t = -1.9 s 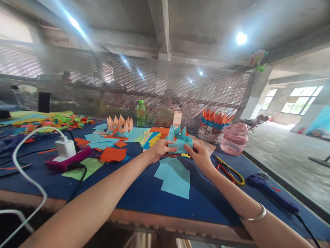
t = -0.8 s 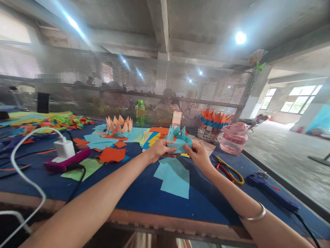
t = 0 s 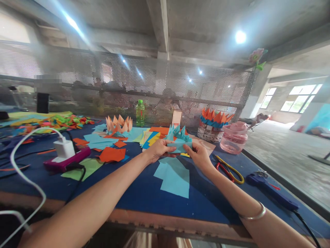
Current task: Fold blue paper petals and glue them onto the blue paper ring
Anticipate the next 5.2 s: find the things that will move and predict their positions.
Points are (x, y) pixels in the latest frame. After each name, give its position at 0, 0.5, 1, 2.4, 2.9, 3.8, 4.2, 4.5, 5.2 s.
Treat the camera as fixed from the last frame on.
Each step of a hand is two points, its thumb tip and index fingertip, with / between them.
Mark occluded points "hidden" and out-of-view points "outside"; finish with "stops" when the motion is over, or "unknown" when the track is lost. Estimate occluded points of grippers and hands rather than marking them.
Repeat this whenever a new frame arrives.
left hand: (180, 149)/(180, 147) (180, 149)/(180, 146) (182, 153)/(182, 149) (182, 154)/(180, 147) (178, 151)/(174, 145) (178, 151)/(173, 144) (180, 155)/(178, 148) (178, 153)/(176, 146) (176, 149)/(172, 143)
right hand: (184, 145)/(186, 152) (184, 146)/(186, 152) (183, 146)/(184, 151) (179, 151)/(182, 147) (182, 149)/(186, 144) (181, 150)/(185, 143) (179, 154)/(182, 145) (181, 152)/(185, 144) (184, 149)/(188, 141)

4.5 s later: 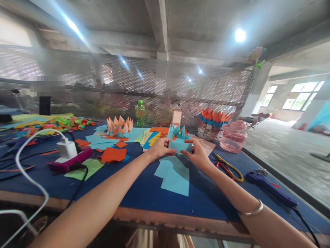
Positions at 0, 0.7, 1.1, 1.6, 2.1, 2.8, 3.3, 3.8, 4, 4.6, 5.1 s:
left hand: (178, 152)/(175, 145) (176, 148)/(172, 142) (180, 152)/(175, 152) (180, 154)/(178, 152) (178, 152)/(175, 153) unknown

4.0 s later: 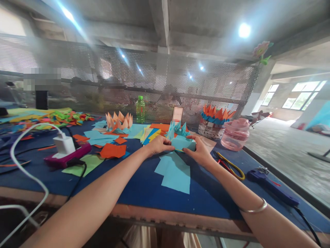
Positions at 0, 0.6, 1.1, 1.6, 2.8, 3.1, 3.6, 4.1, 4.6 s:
left hand: (177, 149)/(168, 151) (173, 147)/(172, 148) (173, 148)/(172, 149) (179, 151)/(178, 149) (178, 138)/(176, 145) (178, 137)/(177, 146) (177, 135)/(177, 147) (179, 140)/(177, 146) (179, 142)/(176, 146)

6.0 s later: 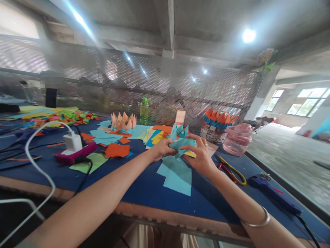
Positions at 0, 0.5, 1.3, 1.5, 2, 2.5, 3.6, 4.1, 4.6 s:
light blue paper square: (182, 144) (182, 142) (184, 143) (185, 143) (185, 142) (183, 137) (190, 142) stops
left hand: (180, 153)/(180, 148) (180, 152)/(181, 144) (185, 155)/(185, 148) (185, 153)/(185, 148) (184, 150)/(181, 148) (181, 143)/(178, 140) (186, 149)/(184, 144) (185, 147)/(182, 147) (183, 145)/(181, 147)
right hand: (183, 154)/(180, 149) (184, 151)/(185, 151) (185, 151)/(186, 153) (185, 150)/(186, 152) (183, 151)/(185, 153) (185, 145)/(190, 143) (185, 146)/(189, 147) stops

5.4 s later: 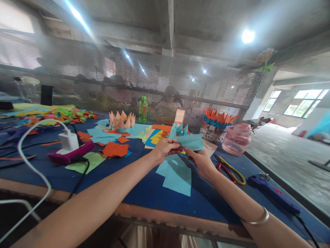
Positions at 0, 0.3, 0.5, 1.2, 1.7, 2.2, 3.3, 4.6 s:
light blue paper square: (190, 142) (190, 143) (190, 143) (189, 144) (188, 144) (179, 136) (183, 138) (184, 138)
right hand: (184, 147)/(185, 145) (185, 145)/(187, 147) (184, 146)/(187, 147) (183, 147)/(186, 146) (183, 148)/(185, 146) (183, 147)/(186, 153) stops

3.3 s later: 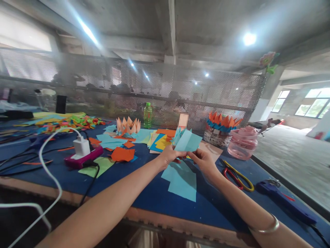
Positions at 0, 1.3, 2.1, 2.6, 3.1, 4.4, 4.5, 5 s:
left hand: (192, 154)/(186, 154) (192, 155)/(187, 157) (191, 156)/(189, 158) (179, 151)/(185, 137) (184, 142)/(180, 136) (181, 146)/(184, 133) (182, 149)/(190, 139) (190, 150)/(186, 150)
right hand: (188, 152)/(190, 158) (190, 150)/(193, 157) (189, 151)/(192, 158) (191, 149)/(194, 156) (190, 151)/(193, 157) (194, 148)/(195, 152) (194, 148)/(195, 152) (189, 152)/(191, 156)

